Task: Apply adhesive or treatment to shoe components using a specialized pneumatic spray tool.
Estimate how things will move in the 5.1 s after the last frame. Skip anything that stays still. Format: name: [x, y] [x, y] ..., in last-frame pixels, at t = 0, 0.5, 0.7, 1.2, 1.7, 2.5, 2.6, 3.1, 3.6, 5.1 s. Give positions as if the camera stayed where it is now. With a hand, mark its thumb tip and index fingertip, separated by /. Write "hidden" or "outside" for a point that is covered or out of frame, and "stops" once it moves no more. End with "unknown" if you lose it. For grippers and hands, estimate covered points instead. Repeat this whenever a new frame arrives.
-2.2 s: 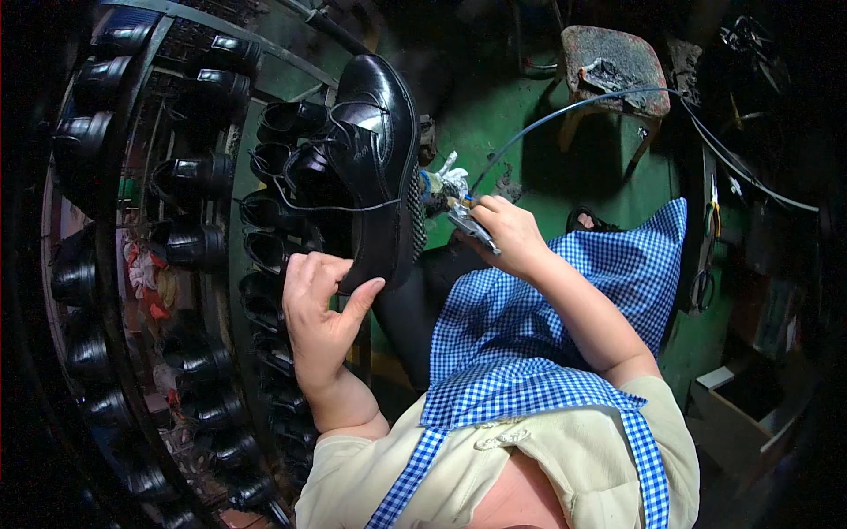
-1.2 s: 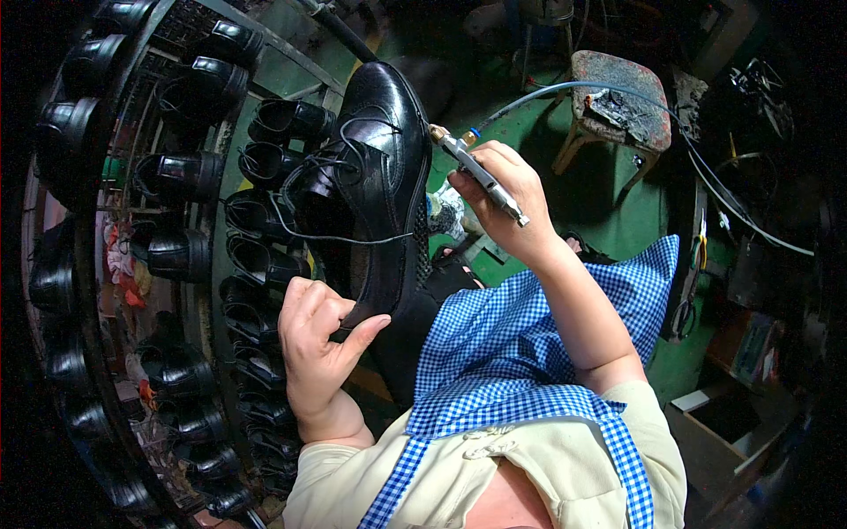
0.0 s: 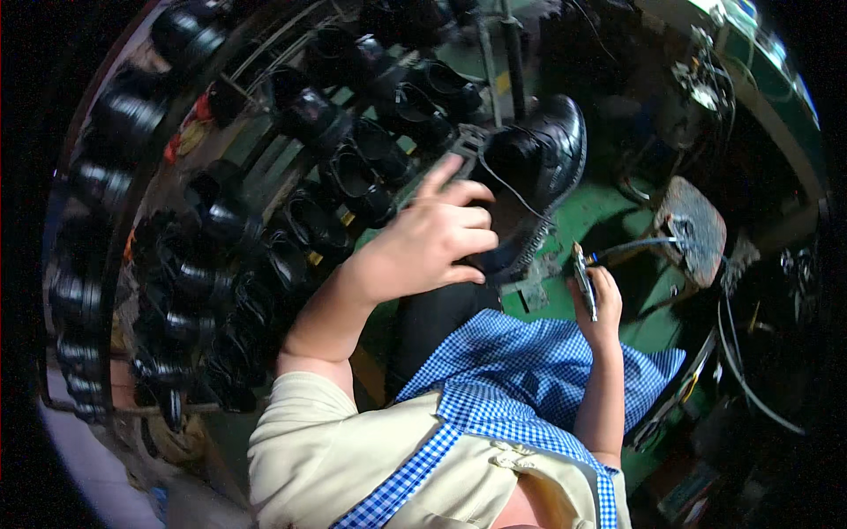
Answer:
metal pneumatic spray gun with blue hose: [584, 280] [605, 269] [611, 266] [620, 277] [607, 292] [589, 271] [603, 262] [623, 267] [642, 304] [696, 361]
black leather lace-up shoe: [527, 179] [320, 279] [247, 291] [293, 144] hidden hidden hidden hidden hidden hidden
left hand: [480, 281]/[480, 246] [233, 312]/[255, 214] [203, 349]/[187, 242] [325, 135]/[296, 120] [510, 314]/[532, 258] [595, 240]/[598, 250] [611, 224]/[614, 237] [636, 219]/[634, 232] [658, 261]/[645, 273] [707, 351]/[708, 345]
right hand: [572, 282]/[585, 278] [591, 272]/[600, 269] [596, 266]/[605, 266] [606, 279]/[615, 280] [588, 299]/[609, 285] [692, 398]/[701, 397] [690, 409]/[694, 408] [698, 384]/[699, 386] [713, 367]/[712, 363] [708, 369]/[715, 368]

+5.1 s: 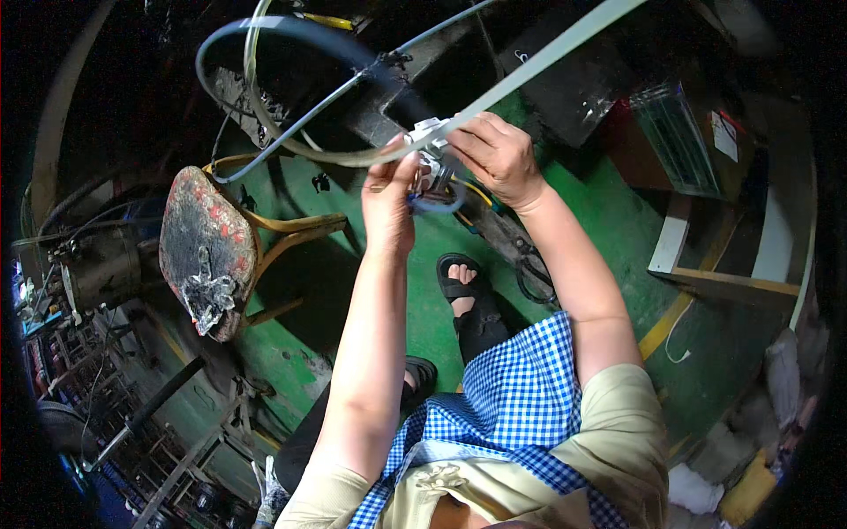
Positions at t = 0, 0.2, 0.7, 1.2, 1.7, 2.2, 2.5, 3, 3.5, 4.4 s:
metal pneumatic spray gun with blue hose: [431, 175] [431, 174] [436, 175] [435, 173] [435, 170] [434, 288] [392, 373] [374, 517] [322, 509] [261, 490]
white air hose valve: [429, 132] [426, 135] [431, 138] [432, 136] [433, 135] [409, 122] [411, 100] hidden hidden hidden
left hand: [409, 153]/[400, 135] [408, 143]/[403, 130] [417, 145]/[414, 133] [415, 144]/[411, 133] [415, 141]/[414, 128] [413, 258]/[406, 241] [348, 344]/[352, 325] [301, 514]/[292, 476] outside outside
right hand: [449, 150]/[447, 136] [447, 153]/[446, 136] [454, 157]/[445, 143] [447, 148]/[444, 132] [453, 154]/[449, 117] [449, 132]/[430, 110] [460, 149]/[442, 126] [378, 497]/[319, 516] [342, 505]/[316, 514] [273, 501]/[263, 489]

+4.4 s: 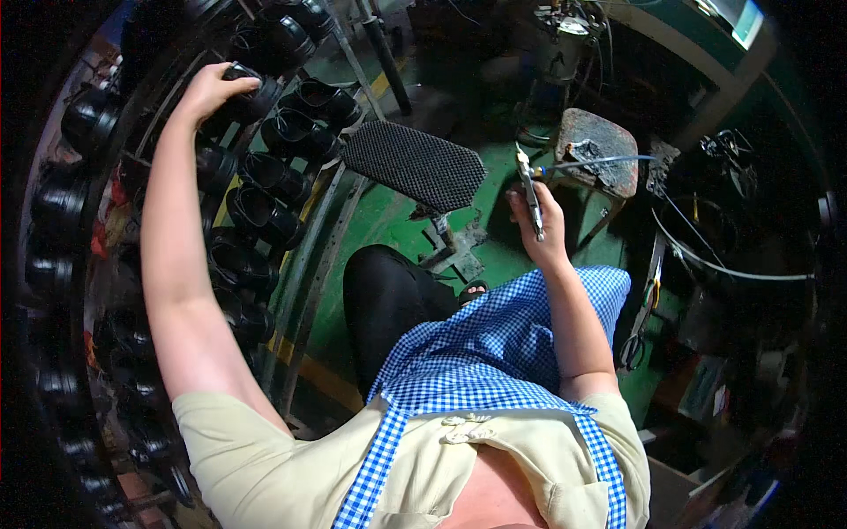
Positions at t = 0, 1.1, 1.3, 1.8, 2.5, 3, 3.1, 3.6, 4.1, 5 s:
metal pneumatic spray gun with blue hose: [529, 192] [467, 231] [446, 233] [496, 244] [478, 238] [476, 262] [479, 269] [500, 300] [520, 227] [425, 198]
black leather lace-up shoe: [244, 93] [404, 160] [381, 169] [367, 175] [376, 172] [380, 169] [381, 169] [409, 157] [456, 159] [338, 185]
black textured swivel shoe platform: [413, 165] [413, 165] [413, 165] [413, 165] [413, 165] [413, 165] [413, 165] hidden hidden [386, 189]
left hand: [252, 85]/[245, 82] [386, 249]/[372, 221] [369, 284]/[361, 244] [350, 293]/[359, 256] [350, 287]/[373, 246] [357, 276]/[381, 246] [359, 274]/[382, 243] [396, 240]/[432, 218] [458, 156]/[460, 120] [396, 76]/[367, 69]
right hand: [506, 199]/[514, 191] [461, 243]/[476, 234] [439, 243]/[451, 232] [473, 258]/[487, 243] [451, 252]/[471, 250] [449, 274]/[472, 271] [452, 282]/[475, 279] [475, 318]/[496, 291] [494, 233]/[515, 223] [408, 204]/[423, 197]

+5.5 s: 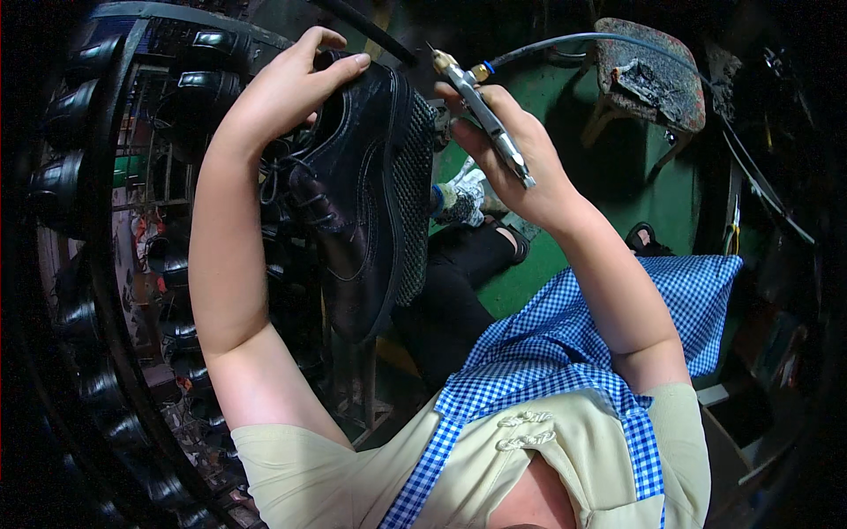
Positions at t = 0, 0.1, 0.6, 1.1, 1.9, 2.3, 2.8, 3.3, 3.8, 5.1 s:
metal pneumatic spray gun with blue hose: [482, 115] [468, 96] [433, 97] [482, 163] [495, 196] [503, 125] [497, 117] [483, 178] [472, 182] [531, 175]
black leather lace-up shoe: [355, 198] [357, 193] [361, 194] [361, 194] [361, 185] [369, 185] [374, 191] [370, 201] [367, 203] [365, 196]
black textured swivel shoe platform: [413, 198] [415, 192] [417, 222] [417, 193] [415, 195] [418, 195] [414, 203] [415, 210] [413, 212] [417, 205]
left hand: [364, 60]/[342, 55] [364, 62]/[345, 55] [371, 60]/[346, 61] [350, 52]/[333, 59] [356, 230]/[273, 169] [359, 236]/[274, 173] [350, 153]/[318, 142] [358, 154]/[322, 157] [358, 159]/[342, 155] [357, 158]/[338, 158]
right hand: [448, 134]/[458, 105] [431, 113]/[441, 86] [404, 126]/[414, 86] [469, 177]/[473, 149] [476, 216]/[481, 180] [472, 141]/[483, 129] [468, 134]/[479, 118] [459, 199]/[464, 174] [451, 201]/[459, 176] [503, 193]/[519, 180]

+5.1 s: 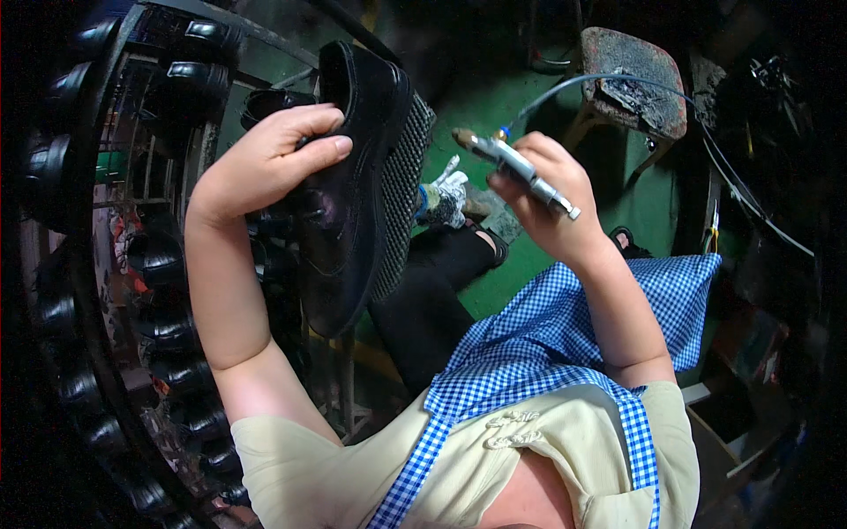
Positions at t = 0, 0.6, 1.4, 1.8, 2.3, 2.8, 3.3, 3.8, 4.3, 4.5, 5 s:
metal pneumatic spray gun with blue hose: [516, 169] [487, 92] [446, 184] [443, 246] [449, 248] [438, 214] [431, 221] [453, 249] [513, 287] [542, 301] [581, 285]
black leather lace-up shoe: [351, 189] [359, 184] [346, 194] [340, 200] [330, 197] [327, 200] [324, 201] [323, 210] [344, 222] [357, 224] [392, 209]
black textured swivel shoe platform: [404, 196] [408, 194] [400, 199] [398, 173] [396, 182] [389, 162] [390, 161] [387, 174] [396, 182] [405, 183] [412, 156]
left hand: [348, 146]/[328, 147] [348, 161]/[346, 139] [347, 148]/[335, 149] [342, 136]/[327, 152] [273, 281]/[266, 253] [349, 335]/[306, 280] [346, 347]/[304, 291] [357, 355]/[322, 323] [380, 337]/[371, 312] [404, 322]/[411, 282] [455, 261]/[452, 188]
right hand: [488, 186]/[504, 175] [450, 105]/[464, 109] [423, 202]/[447, 191] [426, 260]/[441, 241] [439, 262]/[444, 240] [424, 227]/[434, 208] [417, 233]/[426, 208] [429, 265]/[454, 248] [497, 311]/[515, 284] [525, 326]/[541, 294] [551, 303]/[577, 274]

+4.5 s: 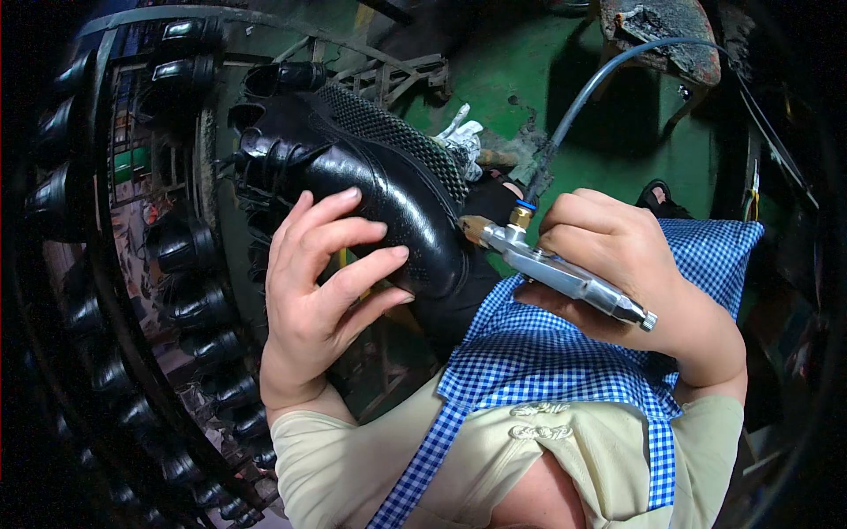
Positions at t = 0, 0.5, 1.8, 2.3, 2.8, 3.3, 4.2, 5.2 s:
metal pneumatic spray gun with blue hose: [556, 271] [602, 255] [484, 128] [475, 180] [475, 253] [526, 173] [551, 248] [525, 223]
black leather lace-up shoe: [351, 192] [386, 172] [344, 163] [341, 172] [341, 166] [349, 164] [361, 151] [360, 156]
black textured swivel shoe platform: [397, 143] [403, 113] [399, 221] [410, 203] [410, 165] [421, 182] [439, 153] [431, 152]
left hand: [402, 294]/[402, 253] [452, 227]/[437, 145] [377, 17]/[320, 21] [353, 21]/[300, 29] [339, 18]/[296, 34] [242, 83]/[239, 74] [407, 271]/[391, 240] [412, 277]/[386, 264]
right hand: [538, 299]/[554, 263] [566, 275]/[596, 242] [454, 142]/[480, 132] [450, 192]/[473, 177] [457, 264]/[468, 243] [512, 181]/[526, 159] [521, 271]/[531, 244] [491, 242]/[498, 219]

